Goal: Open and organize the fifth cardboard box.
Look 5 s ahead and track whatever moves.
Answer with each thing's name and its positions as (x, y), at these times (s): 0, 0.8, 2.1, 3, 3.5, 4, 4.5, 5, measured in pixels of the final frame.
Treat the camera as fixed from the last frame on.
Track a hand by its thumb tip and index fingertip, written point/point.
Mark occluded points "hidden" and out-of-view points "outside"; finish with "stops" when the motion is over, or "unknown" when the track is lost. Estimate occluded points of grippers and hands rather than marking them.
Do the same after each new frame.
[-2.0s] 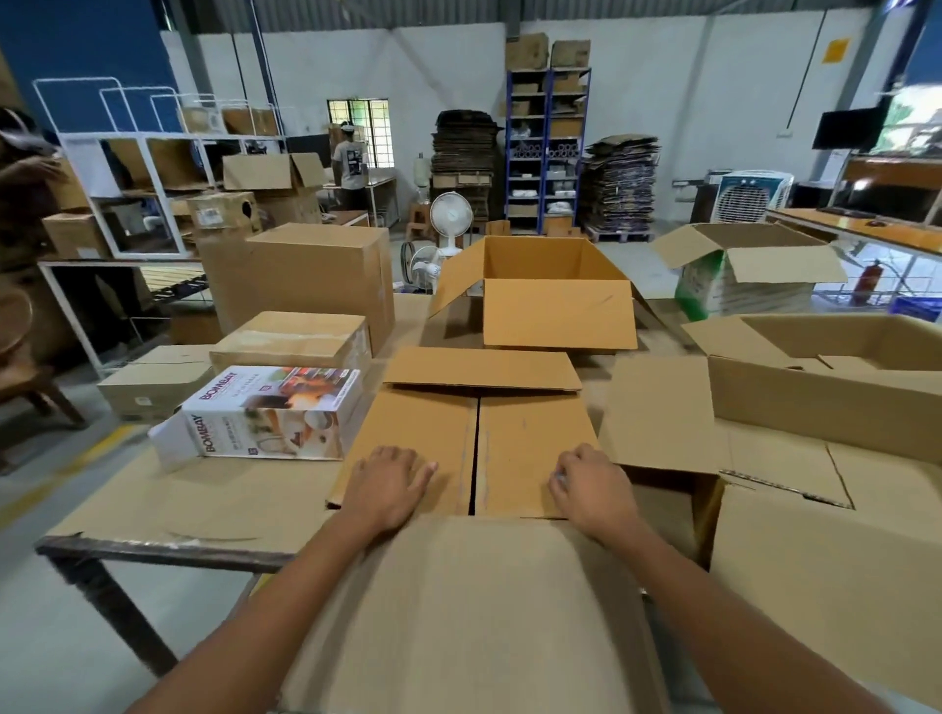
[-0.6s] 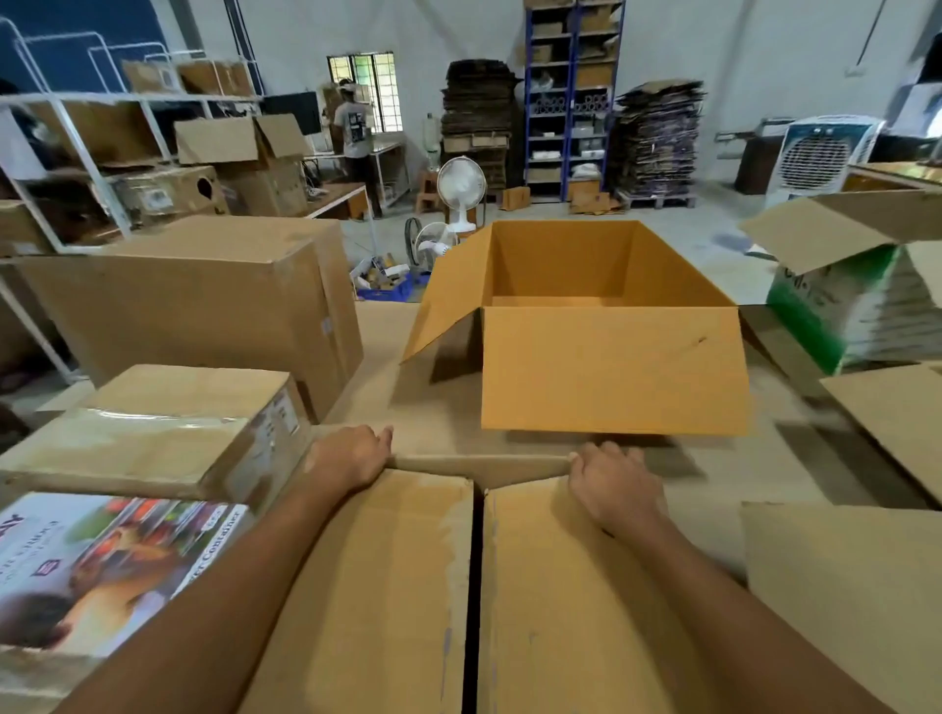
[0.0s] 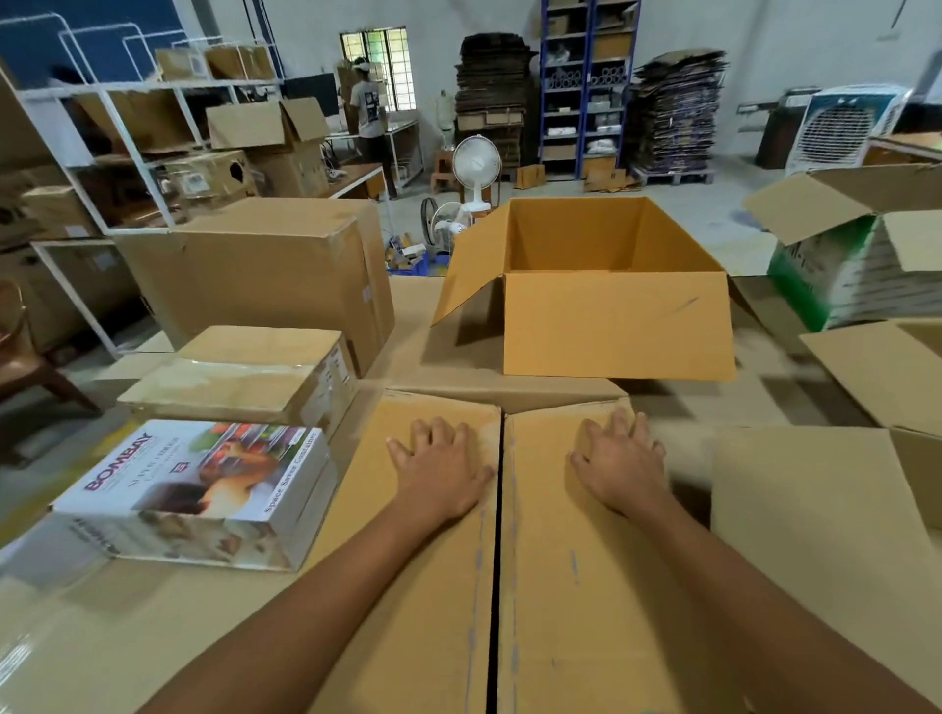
wide shallow cardboard box: (500, 559) (473, 515) (528, 504) (496, 496) (454, 480) (478, 490) stops
left hand: (494, 462)/(460, 422) (167, 477)/(182, 436) (311, 590)/(313, 594) (674, 627)/(676, 632) (761, 624)/(746, 600) (803, 652)/(831, 684) outside outside
right hand: (573, 448)/(591, 424) (453, 673)/(528, 580) (600, 565)/(593, 544) (915, 661)/(921, 618) (818, 639)/(821, 633) (818, 674)/outside (757, 701)/(748, 651) outside

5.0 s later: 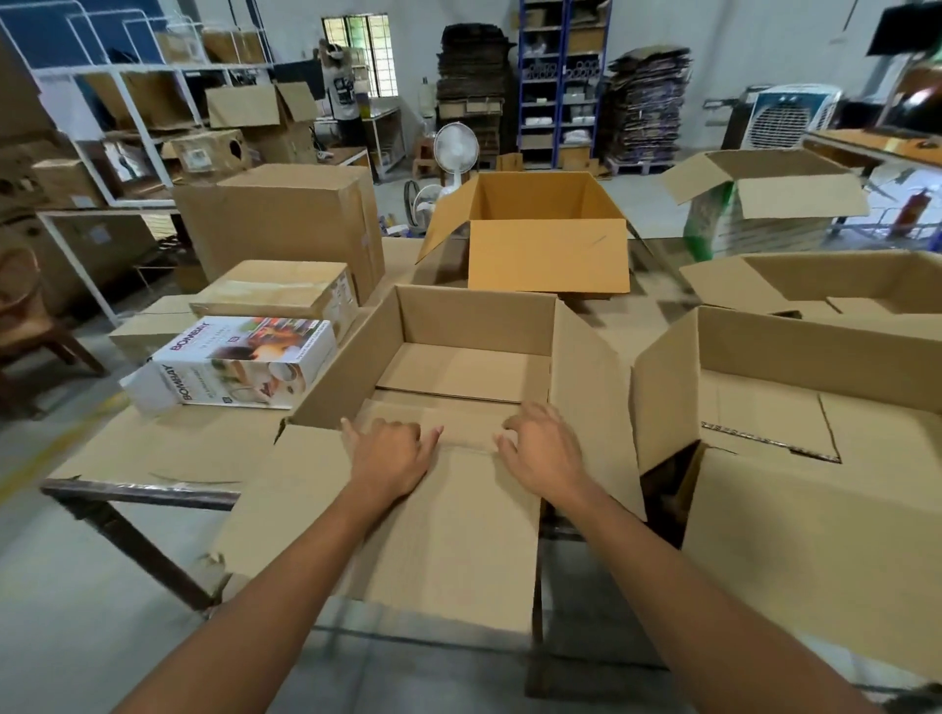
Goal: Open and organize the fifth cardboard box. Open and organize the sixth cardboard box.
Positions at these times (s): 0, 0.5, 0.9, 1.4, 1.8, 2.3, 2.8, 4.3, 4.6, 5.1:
wide shallow cardboard box: (449, 390) (477, 392) (467, 384) (496, 403) stops
printed Bombay container carton: (243, 362) (243, 362) (243, 362) (243, 362) (243, 362) (243, 362) (243, 362) (241, 362) (215, 357) (174, 335)
left hand: (433, 425)/(411, 456) (440, 482)/(421, 444) (394, 531)/(380, 466) outside/(127, 664) outside outside outside (184, 336)/(182, 339) (177, 325)/(182, 323) (175, 266)/(189, 266)
right hand: (502, 434)/(504, 428) (496, 495)/(519, 462) (469, 539)/(492, 485) outside/(295, 641) outside/(29, 712) outside (61, 446)/(82, 417) (212, 349)/(242, 337) (172, 319)/(205, 312) (198, 269)/(209, 252)

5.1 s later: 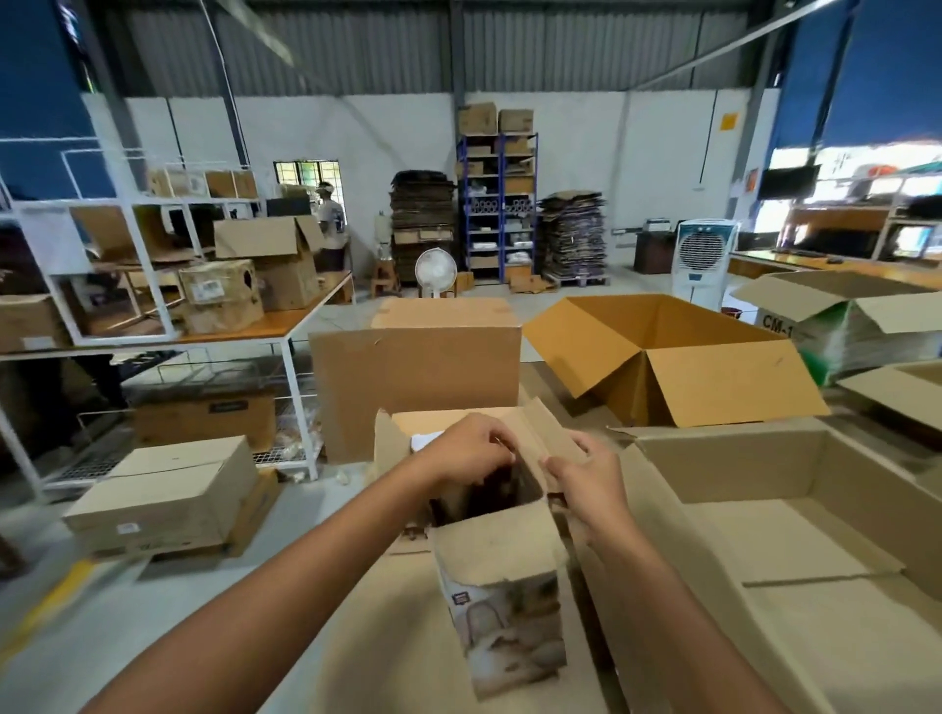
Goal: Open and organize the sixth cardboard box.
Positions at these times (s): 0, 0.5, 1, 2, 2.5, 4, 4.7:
printed Bombay container carton: (493, 559) (514, 562) (513, 564) (493, 642) (493, 670) (451, 633) (451, 633)
left hand: (506, 453)/(516, 451) (504, 468)/(509, 427) (474, 430)/(484, 421) (409, 516)/(419, 531) (416, 522)/(406, 554) (17, 663)/(42, 614) (310, 456)/(322, 432)
right hand: (546, 456)/(552, 429) (578, 465)/(574, 459) (554, 486)/(556, 443) (579, 501)/(590, 495) (519, 562)/(562, 516) (78, 687)/(156, 621) (331, 480)/(371, 464)

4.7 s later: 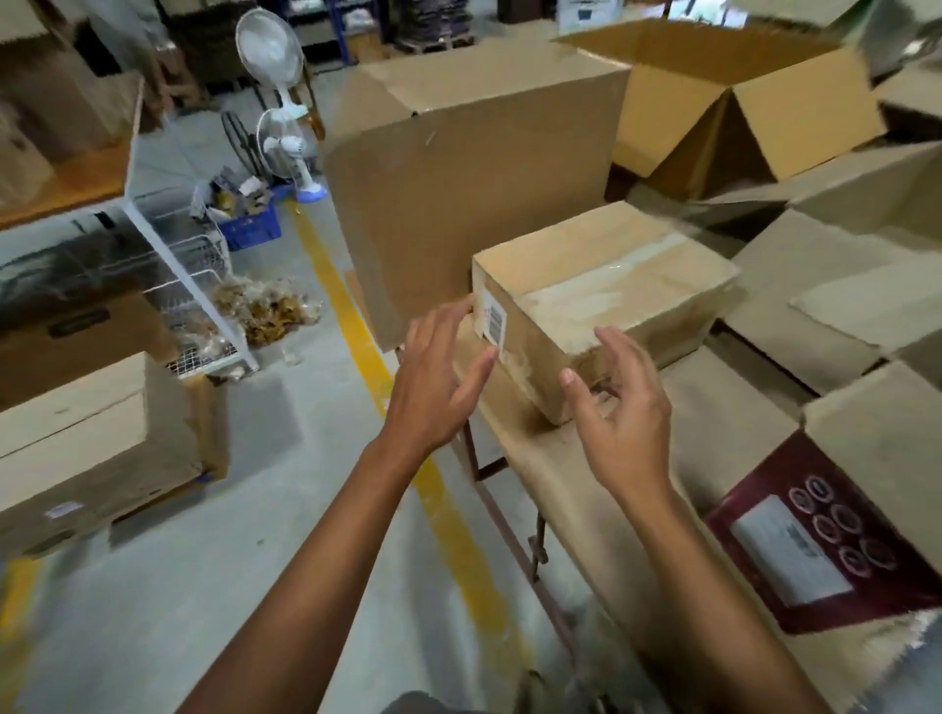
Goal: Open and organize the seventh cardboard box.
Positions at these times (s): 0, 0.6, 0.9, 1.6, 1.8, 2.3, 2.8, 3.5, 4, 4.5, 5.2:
small taped cardboard box with barcode: (603, 302) (603, 302) (588, 290) (574, 353) (567, 366) (559, 369) (522, 320) (545, 327) (533, 319) (550, 341) (545, 338)
left hand: (490, 345)/(473, 303) (570, 223)/(571, 189) (580, 243)/(580, 219) (565, 305)/(560, 266) (553, 320)/(550, 280) (543, 312)/(542, 277) (524, 266)/(552, 258) (540, 262)/(554, 285) (500, 263)/(512, 275) (528, 262)/(537, 290) (532, 283)/(558, 274)
right hand: (574, 369)/(598, 327) (629, 273)/(709, 260) (617, 291)/(645, 308) (644, 432)/(614, 430) (628, 481)/(612, 480) (617, 470)/(587, 490) (577, 345)/(566, 371) (580, 299)/(585, 293) (529, 281)/(598, 283) (572, 316)/(633, 350) (575, 346)/(576, 356)

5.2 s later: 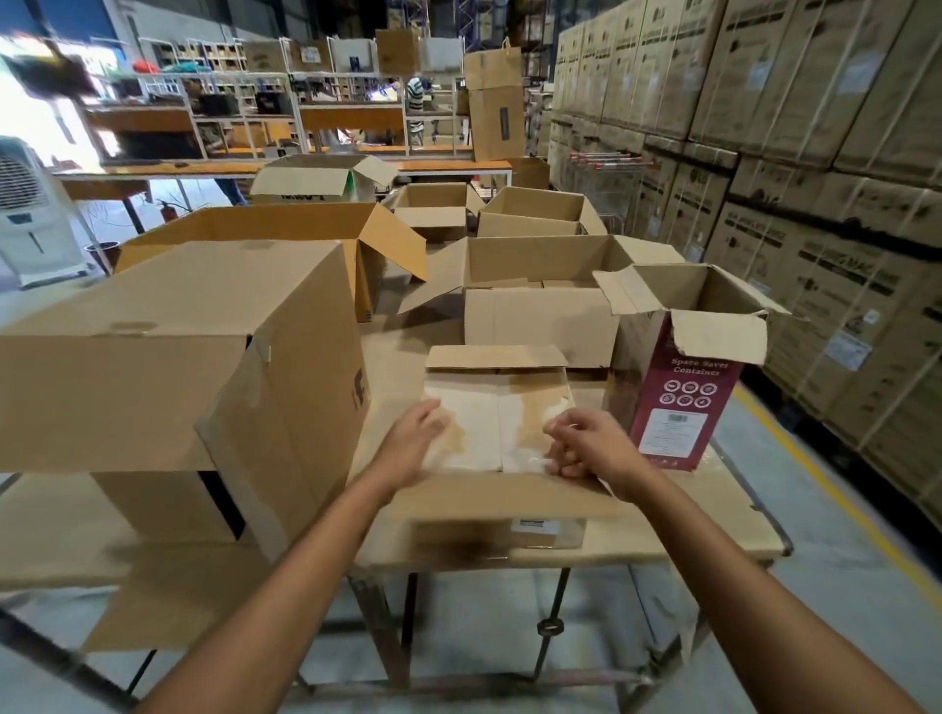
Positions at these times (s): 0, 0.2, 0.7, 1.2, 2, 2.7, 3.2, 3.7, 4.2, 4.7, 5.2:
small taped cardboard box with barcode: (497, 449) (499, 459) (498, 448) (495, 432) (498, 427) (498, 443) (490, 439) (486, 442) (471, 425) (478, 430) (480, 432)
left hand: (447, 423)/(444, 405) (461, 446)/(451, 416) (440, 377)/(439, 345) (446, 333)/(423, 304) (487, 397)/(506, 366) (500, 393)/(491, 393) (440, 403)/(417, 415) (419, 419)/(417, 423) (379, 416)/(380, 415) (410, 427)/(420, 416) (415, 417)/(410, 414)
right hand: (547, 426)/(547, 434) (526, 450)/(535, 457) (559, 375)/(555, 349) (538, 334)/(554, 306) (531, 379)/(534, 378) (507, 432)/(530, 414) (508, 425)/(536, 410) (484, 456)/(532, 404) (576, 356)/(572, 358) (550, 426)/(555, 408) (530, 430)/(545, 426)

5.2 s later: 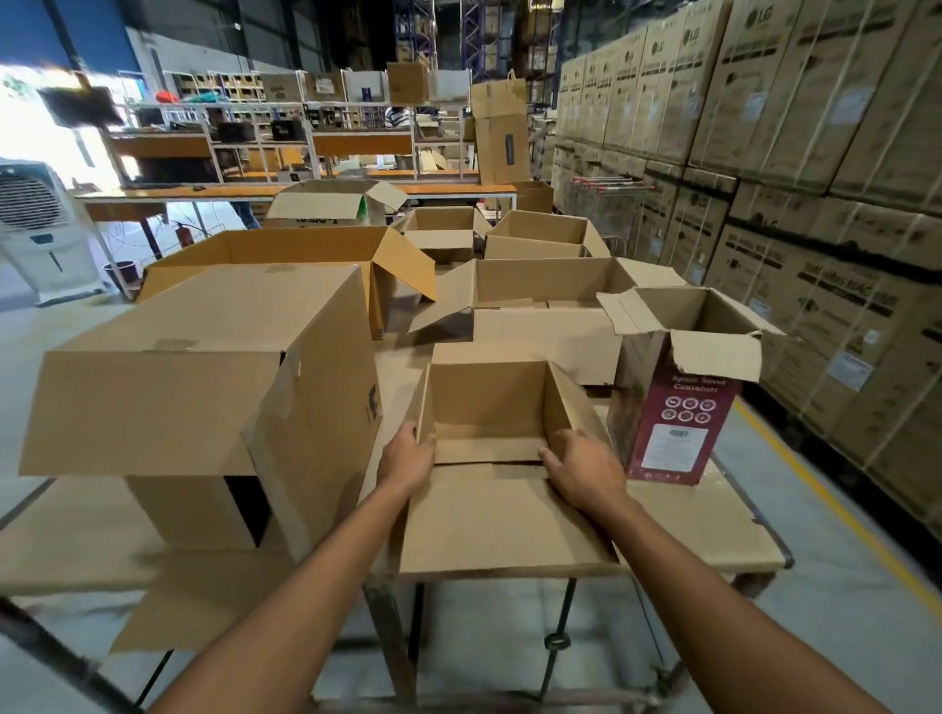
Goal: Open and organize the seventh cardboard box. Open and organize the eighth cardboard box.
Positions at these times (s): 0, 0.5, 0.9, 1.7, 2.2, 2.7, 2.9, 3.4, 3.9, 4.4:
tall brown cardboard box: (221, 397) (221, 397) (221, 397) (221, 397) (221, 397) (250, 426) (223, 429) (184, 384) (199, 407) (238, 392)
left hand: (431, 434)/(426, 431) (449, 480)/(430, 449) outside/(377, 641) outside (73, 566)/(39, 524) (101, 438)/(143, 431) (63, 402)/(90, 378) outside/(15, 282) (98, 326)/(114, 303) (152, 281)/(162, 246)
right hand: (542, 447)/(556, 444) (531, 526)/(554, 477) outside/(564, 644) outside (201, 574)/(301, 514) (212, 464)/(287, 422) (162, 410)/(236, 357) (94, 209)/(166, 245) (179, 248)/(213, 249) (286, 291)/(303, 277)

